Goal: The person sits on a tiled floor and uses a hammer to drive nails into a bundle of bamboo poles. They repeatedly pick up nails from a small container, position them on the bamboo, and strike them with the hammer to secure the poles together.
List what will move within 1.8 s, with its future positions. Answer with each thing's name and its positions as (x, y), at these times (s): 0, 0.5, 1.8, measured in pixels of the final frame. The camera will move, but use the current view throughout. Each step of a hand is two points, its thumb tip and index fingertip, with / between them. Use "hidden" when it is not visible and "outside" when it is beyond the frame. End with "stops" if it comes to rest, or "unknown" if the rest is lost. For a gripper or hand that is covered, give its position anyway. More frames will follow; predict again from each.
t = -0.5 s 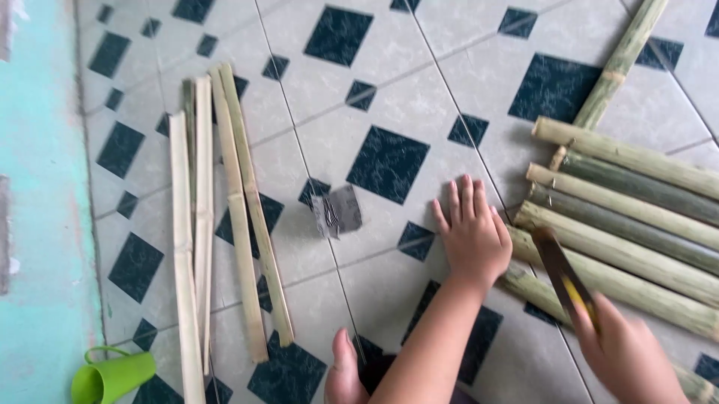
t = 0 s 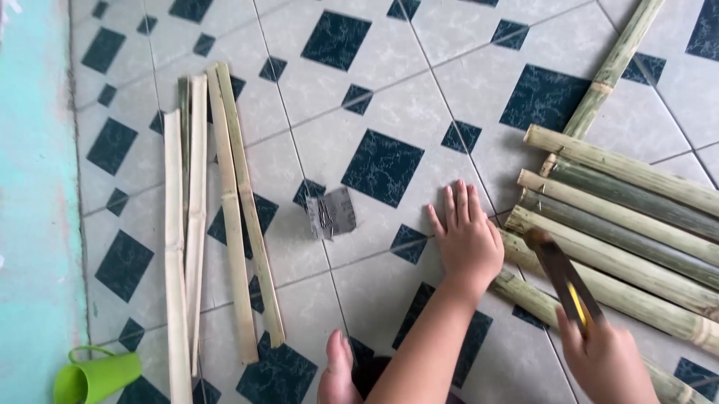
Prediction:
claw hammer with yellow and black handle: (573, 294) (611, 284) outside
left hand: (487, 222)/(470, 188) (488, 221)/(470, 186) (531, 238)/(533, 225)
right hand: (563, 321)/(575, 336) (604, 307)/(611, 356) (718, 349)/(684, 392)

